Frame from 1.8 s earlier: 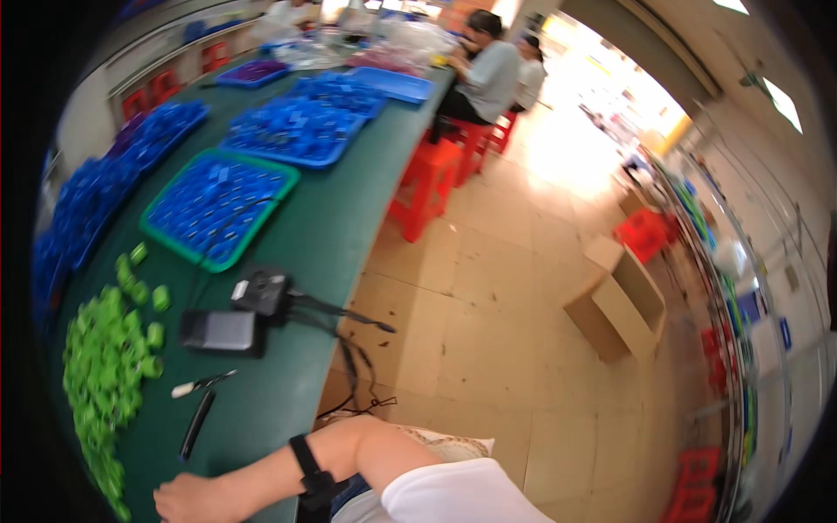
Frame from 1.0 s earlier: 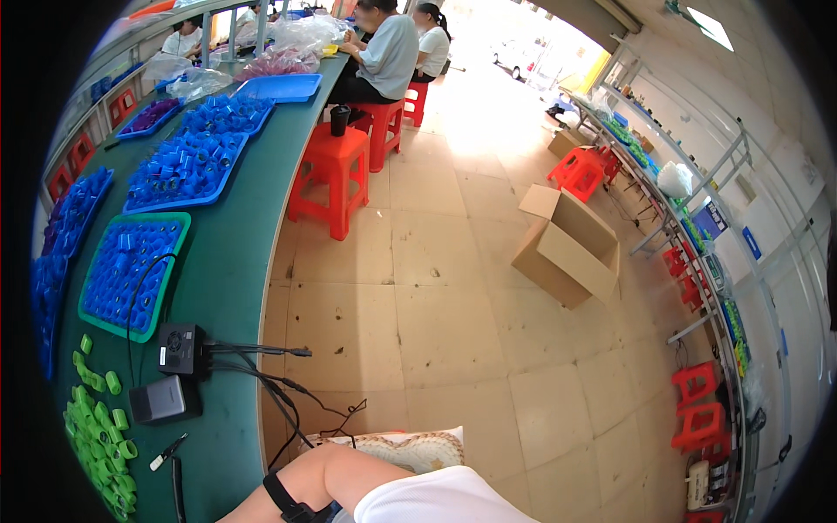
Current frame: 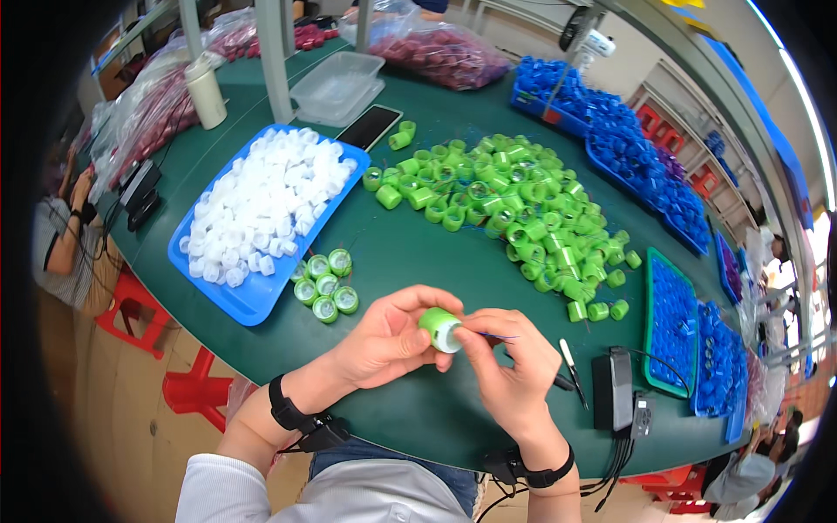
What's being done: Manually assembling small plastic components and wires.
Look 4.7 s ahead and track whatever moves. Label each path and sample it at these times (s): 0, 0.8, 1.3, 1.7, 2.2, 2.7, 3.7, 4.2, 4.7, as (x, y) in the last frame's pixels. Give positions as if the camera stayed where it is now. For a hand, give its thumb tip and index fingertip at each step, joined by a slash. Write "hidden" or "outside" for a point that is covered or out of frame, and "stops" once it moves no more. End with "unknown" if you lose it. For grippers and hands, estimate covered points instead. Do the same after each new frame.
green wired cap with white insert: (441, 329) (443, 337) (443, 318) (443, 318) (447, 320) (447, 322) (431, 307) (430, 313) (439, 309)
left hand: (421, 335)/(456, 304) (426, 330)/(466, 317) (427, 321)/(451, 297) (426, 316)/(446, 295) (425, 311)/(452, 299) (427, 315)/(456, 300) (434, 320)/(441, 285) (432, 321)/(442, 299) (438, 325)/(447, 290)
right hand: (455, 333)/(468, 327) (470, 346)/(465, 324) (471, 317)/(475, 309) (470, 317)/(472, 308) (464, 322)/(472, 313) (469, 326)/(473, 322) (445, 329)/(453, 327) (439, 336)/(445, 336) (456, 328)/(464, 327)

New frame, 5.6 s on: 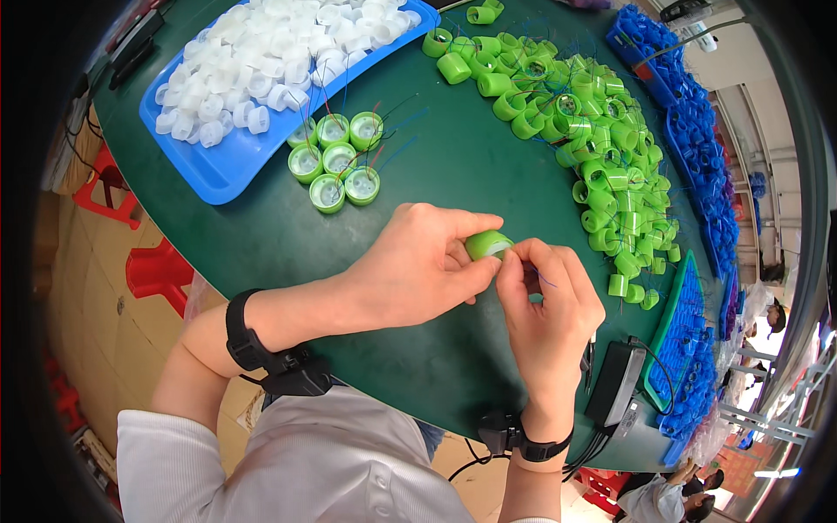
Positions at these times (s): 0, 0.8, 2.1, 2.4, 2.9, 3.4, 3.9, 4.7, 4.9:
green wired cap with white insert: (488, 247) (488, 244) (485, 292) (488, 310) (457, 297) (487, 315) (440, 321) (449, 339) (443, 340)
black marker with blue end: (598, 357) (598, 357) (598, 357) (598, 357) (598, 357) (558, 329) (556, 435) (490, 346) (480, 340)
left hand: (479, 268)/(498, 227) (485, 258)/(508, 226) (481, 294)/(488, 269) (482, 309)/(509, 292) (458, 298)/(479, 291) (479, 343)/(500, 306) (423, 353)/(436, 294) (433, 354)/(437, 326) (432, 352)/(434, 330)
right hand: (509, 262)/(522, 253) (510, 261)/(515, 253) (476, 340)/(484, 328) (489, 351)/(503, 340) (564, 365)/(576, 351) (552, 341)/(564, 325) (634, 511)/(554, 476) (577, 399)/(500, 384) (560, 391)/(495, 375)

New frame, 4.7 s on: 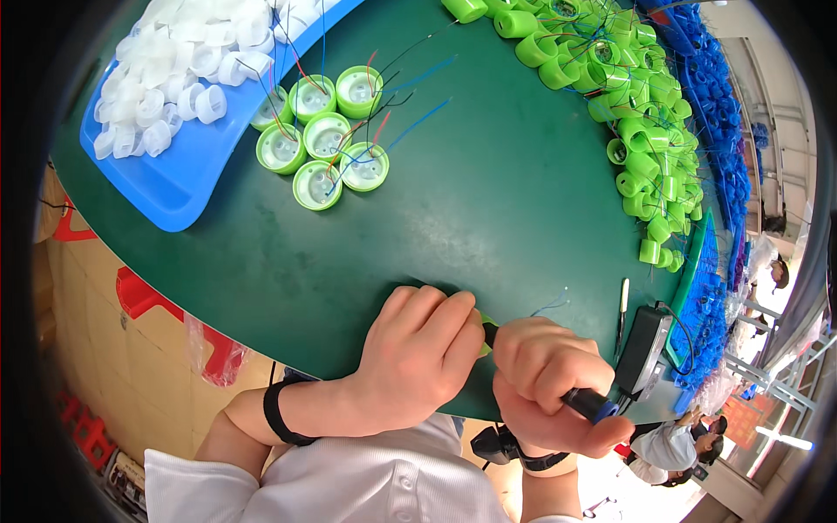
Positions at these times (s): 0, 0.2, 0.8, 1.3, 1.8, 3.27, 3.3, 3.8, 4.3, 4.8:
green wired cap with white insert: (483, 336) (476, 338) (471, 334) (470, 332) (463, 322) (266, 198) stops
black marker with blue end: (549, 375) (543, 378) (539, 402) (541, 404) (531, 398) (569, 213) stops
green plastic cap with wires: hidden hidden hidden hidden hidden (544, 272) (541, 293) (532, 316) (546, 310) (553, 312)
left hand: (465, 352)/(469, 324) (464, 350)/(466, 329) (459, 346)/(470, 315) (451, 347)/(473, 317) (461, 331)/(474, 313) (527, 299)/(526, 226) (538, 306)/(535, 230) (544, 276)/(543, 267) (532, 263)/(533, 255) (530, 253)/(526, 253)
right hand: (646, 440)/(551, 398) (632, 437)/(545, 388) (601, 457)/(546, 401) (585, 470)/(539, 403) (578, 474)/(532, 396) (514, 267)/(568, 242) (507, 308)/(564, 283) (508, 319)/(536, 280) (537, 265)/(519, 272) (533, 270)/(529, 279)

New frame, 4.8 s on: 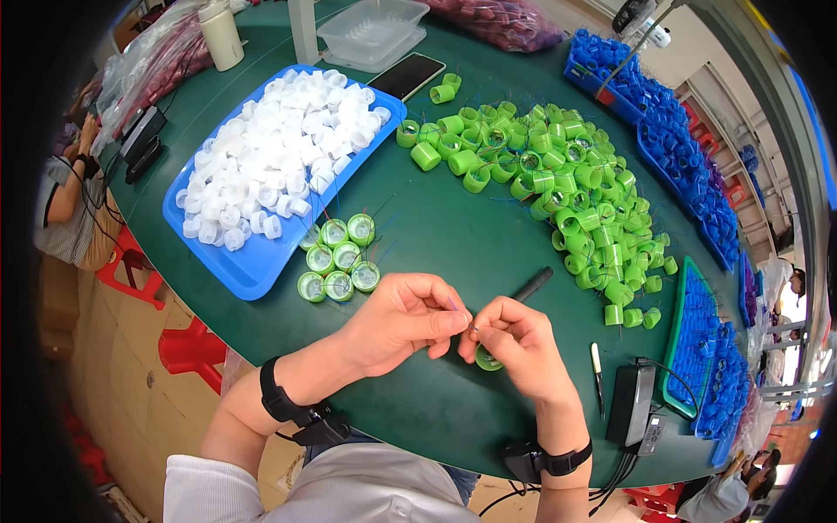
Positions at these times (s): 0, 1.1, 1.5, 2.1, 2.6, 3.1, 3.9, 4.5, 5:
green plastic cap with wires: (489, 357) (514, 340) (517, 340) (490, 352) hidden hidden hidden hidden hidden
white plastic insert: hidden hidden hidden hidden hidden hidden (482, 350) (491, 354) (499, 336)
left hand: (457, 315)/(459, 317) (450, 310)/(451, 300) (447, 315)/(445, 305) (455, 330)/(455, 319) (457, 321)/(463, 315) (269, 248)/(265, 219) (461, 342)/(501, 330) (484, 319)/(514, 330) (488, 326)/(519, 325)
right hand: (476, 332)/(474, 339) (483, 340)/(490, 327) (483, 333)/(484, 323) (484, 337)/(486, 332) (487, 330)/(490, 326) (508, 338)/(512, 336) (532, 392)/(536, 393) (530, 370)/(536, 363) (536, 366)/(537, 363)

